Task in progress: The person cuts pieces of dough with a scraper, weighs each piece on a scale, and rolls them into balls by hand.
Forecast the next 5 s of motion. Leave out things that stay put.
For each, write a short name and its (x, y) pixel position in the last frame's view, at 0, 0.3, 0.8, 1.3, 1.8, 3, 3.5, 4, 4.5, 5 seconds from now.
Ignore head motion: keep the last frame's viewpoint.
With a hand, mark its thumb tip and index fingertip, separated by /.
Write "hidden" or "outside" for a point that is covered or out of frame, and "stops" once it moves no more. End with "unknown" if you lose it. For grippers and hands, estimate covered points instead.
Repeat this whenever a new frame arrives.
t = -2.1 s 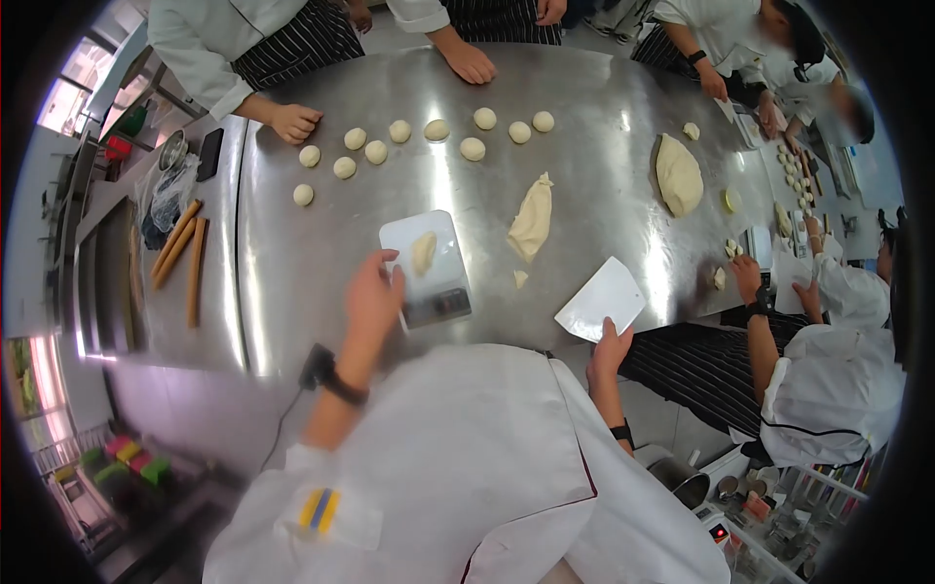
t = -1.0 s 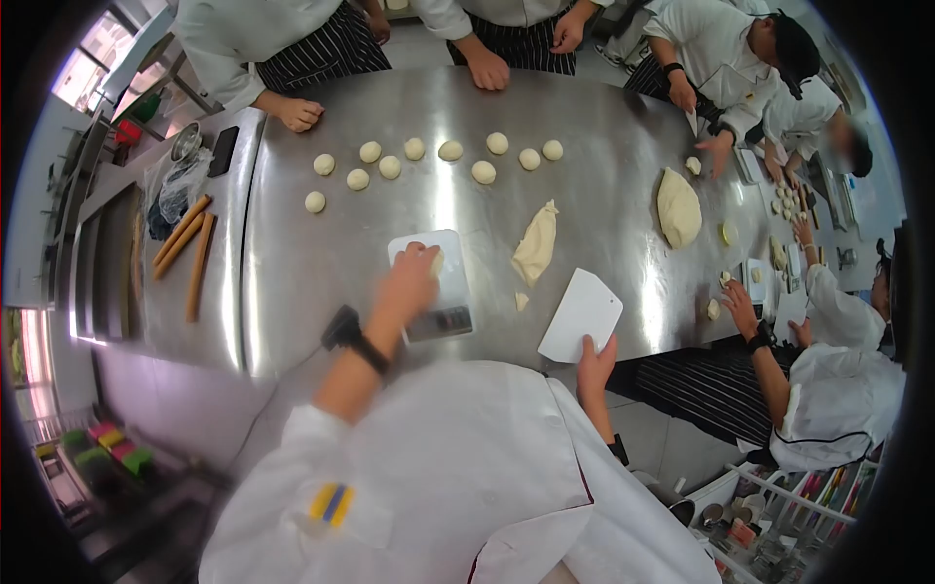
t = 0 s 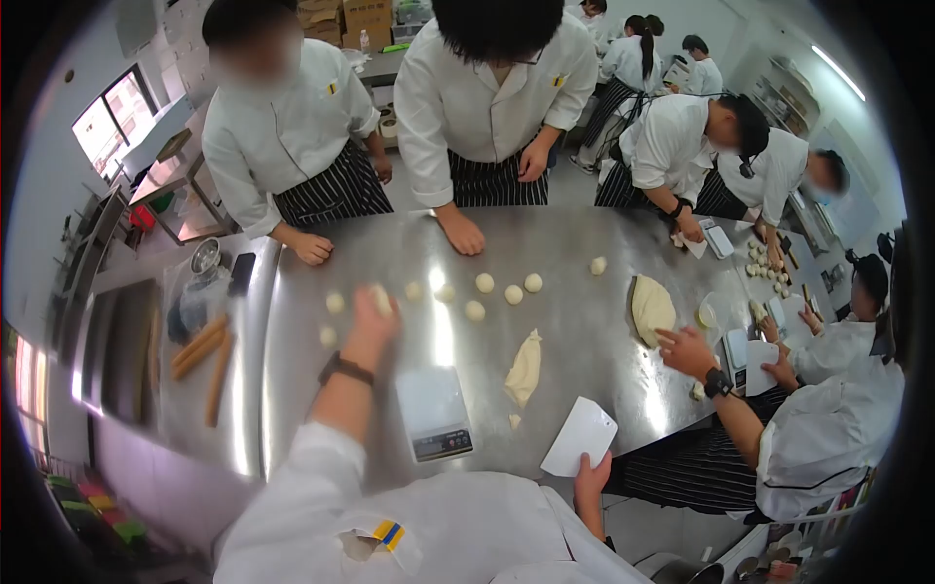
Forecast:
white plastic dough scraper: (580, 437) (579, 444) (586, 444) (592, 450) (529, 384) (549, 397) (558, 408) (579, 423) (573, 424) (565, 424)
small dough piece: (380, 301) (392, 248) stops
small dough piece: hidden hidden hidden hidden hidden (529, 414) (482, 426) (476, 419) (424, 407) (424, 407)
left hand: (368, 288)/(371, 288) (383, 246)/(389, 244) (514, 430)/(518, 419) (521, 398)/(515, 380) (528, 407)/(505, 385) (525, 422)/(520, 407) (472, 427)/(471, 417) (481, 426)/(481, 416) (408, 410)/(405, 399) (406, 417)/(403, 406)
right hand: (585, 456)/(597, 447) (584, 463)/(595, 453) (590, 462)/(599, 454) (597, 468)/(607, 459) (550, 404)/(551, 395) (559, 407)/(565, 394) (567, 424)/(574, 414) (588, 440)/(598, 430) (583, 437)/(593, 427) (575, 437)/(584, 426)

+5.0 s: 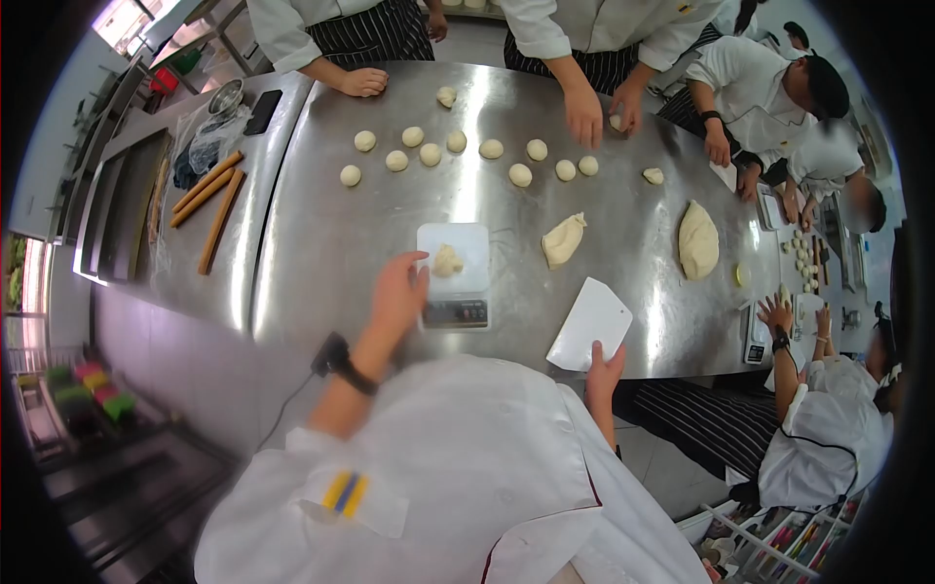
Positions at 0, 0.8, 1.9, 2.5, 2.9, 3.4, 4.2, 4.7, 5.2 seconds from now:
white plastic dough scraper: (590, 326) (582, 327) (578, 327) (574, 325) (585, 318) (565, 333) (546, 295) (583, 332) (609, 333)
tiny dough scrap: hidden hidden (450, 234) (426, 242) (500, 284) hidden hidden hidden hidden
left hand: (425, 273)/(423, 259) (458, 268)/(459, 260) (447, 230)/(449, 220) (421, 239)/(431, 233) (507, 286)/(504, 293) (542, 322)/(530, 315) (526, 324)/(519, 316) (449, 268)/(454, 258) (436, 263)/(432, 245)
right hand: (597, 343)/(608, 334) (588, 345)/(598, 338) (584, 343)/(593, 337) (580, 342)/(589, 337) (590, 337)/(599, 331) (572, 353)/(585, 336) (546, 326)/(555, 310) (586, 355)/(599, 344) (610, 354)/(625, 345)

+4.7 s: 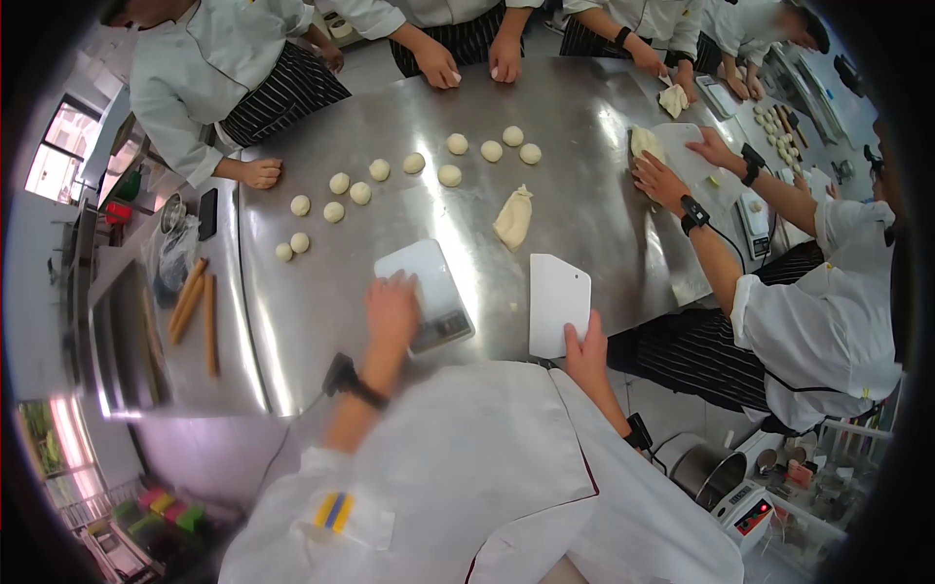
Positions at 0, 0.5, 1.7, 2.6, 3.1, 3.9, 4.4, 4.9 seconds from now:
white plastic dough scraper: (560, 304) (589, 293) (586, 304) (575, 314) (580, 313) (616, 309) (607, 270) (531, 275)
long strip of dough: (514, 218) (514, 218) (514, 218) (514, 218) (514, 218) (514, 218) (535, 258) (524, 255)
small dough piece: (410, 294) (410, 294) (401, 278) (372, 128) (372, 128) hidden hidden hidden
left hand: (410, 293)/(412, 281) (395, 294)/(386, 278) (410, 284)/(400, 272) (361, 147)/(367, 138) (517, 310)/(517, 303) (515, 233)/(494, 217) (530, 270)/(513, 257) (530, 299)/(507, 280)
right hand: (571, 325)/(581, 309) (598, 313)/(611, 299) (594, 319)/(606, 304) (584, 329)/(596, 314) (589, 332)/(602, 315) (626, 327)/(636, 312) (624, 290)/(628, 272) (559, 287)/(554, 271)

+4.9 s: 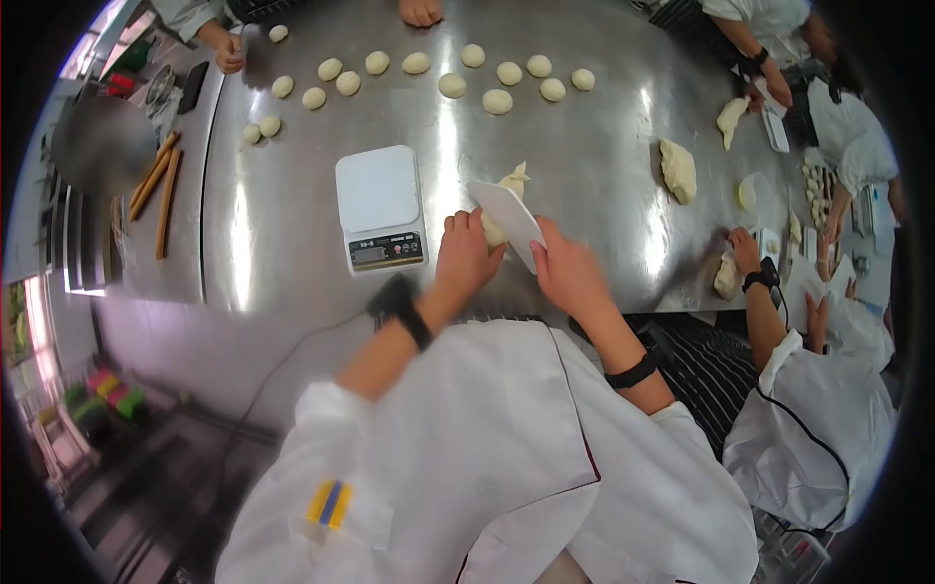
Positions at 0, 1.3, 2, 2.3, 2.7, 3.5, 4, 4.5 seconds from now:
white plastic dough scraper: (508, 220) (493, 203) (579, 251) (581, 241) (581, 235) (489, 261) (460, 250) (468, 203)
small dough piece: hidden (455, 256) (376, 202) (376, 202) (382, 198) (472, 273) (471, 263) (439, 283)
left hand: (501, 246)/(481, 217) (451, 275)/(444, 256) (347, 204)/(343, 182) (350, 218)/(346, 194) (370, 210)/(371, 187) (477, 286)/(462, 273) (475, 281)/(461, 278) (445, 300)/(432, 285)
right hand: (537, 245)/(537, 224) (508, 227)/(520, 212) (591, 276)/(599, 266) (595, 265)/(601, 253) (595, 261)/(603, 247) (521, 304)/(515, 272) (491, 296)/(485, 267) (493, 247)/(492, 224)

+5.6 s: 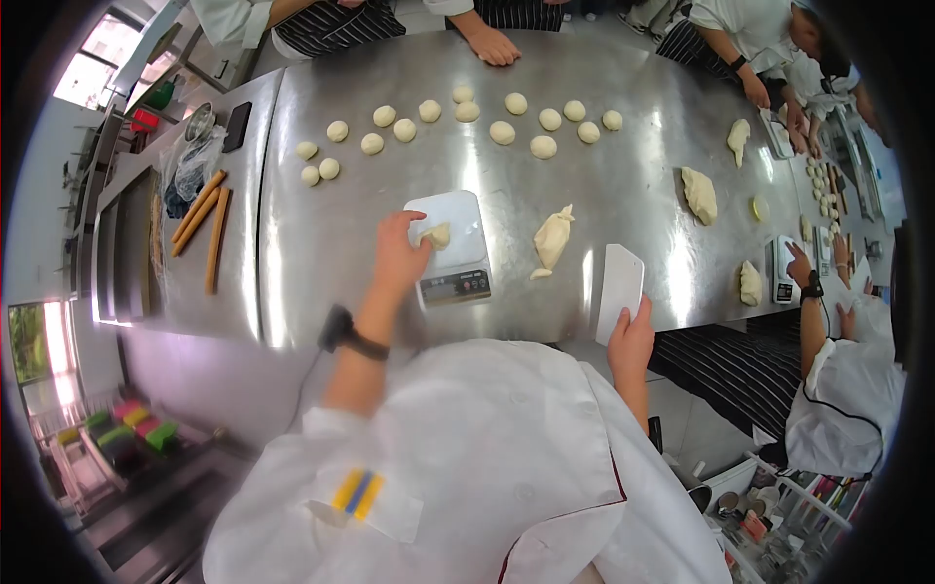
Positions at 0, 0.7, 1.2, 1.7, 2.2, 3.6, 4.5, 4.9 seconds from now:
white plastic dough scraper: (621, 292) (597, 300) (552, 334) (528, 301) (533, 250) (569, 294) (530, 265) (518, 234)
small dough piece: (437, 235) (535, 311) (526, 314) (524, 310) (476, 274) (440, 235) stops
left hand: (424, 240)/(421, 217) (531, 321)/(527, 307) (529, 324)/(516, 315) (527, 324)/(514, 314) (480, 294)/(470, 275) (444, 248)/(440, 218) (401, 278)/(397, 261) (410, 284)/(407, 265)
right hand: (627, 309)/(640, 294) (610, 330)/(619, 311) (574, 359)/(572, 341) (547, 343)/(548, 314) (552, 280)/(561, 263) (593, 319)/(598, 306) (553, 292)/(554, 275) (533, 261)/(539, 246)

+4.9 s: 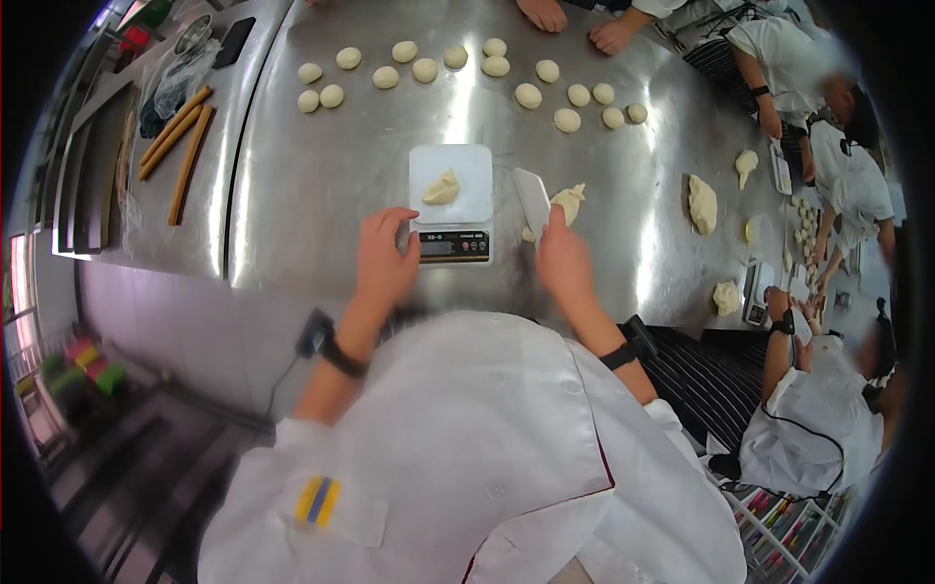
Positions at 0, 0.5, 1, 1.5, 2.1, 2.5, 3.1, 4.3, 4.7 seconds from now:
white plastic dough scraper: (533, 203) (550, 274) (580, 318) (587, 310) (584, 302) (583, 298) (581, 295) (578, 293) (579, 286)
left hand: (412, 236)/(413, 215) (502, 258)/(506, 244) (524, 250)/(517, 246) (436, 192)/(434, 183) (416, 190)/(410, 164) (427, 189)/(420, 165) (452, 191)/(449, 165) (435, 180)/(428, 175) (438, 179)/(436, 163)
right hand: (545, 233)/(552, 220) (566, 300)/(574, 289) (587, 343)/(596, 333) (594, 333)/(601, 324) (593, 326)/(600, 316) (592, 322)/(599, 315) (591, 322)/(601, 313) (587, 317)/(597, 306) (589, 311)/(597, 299)

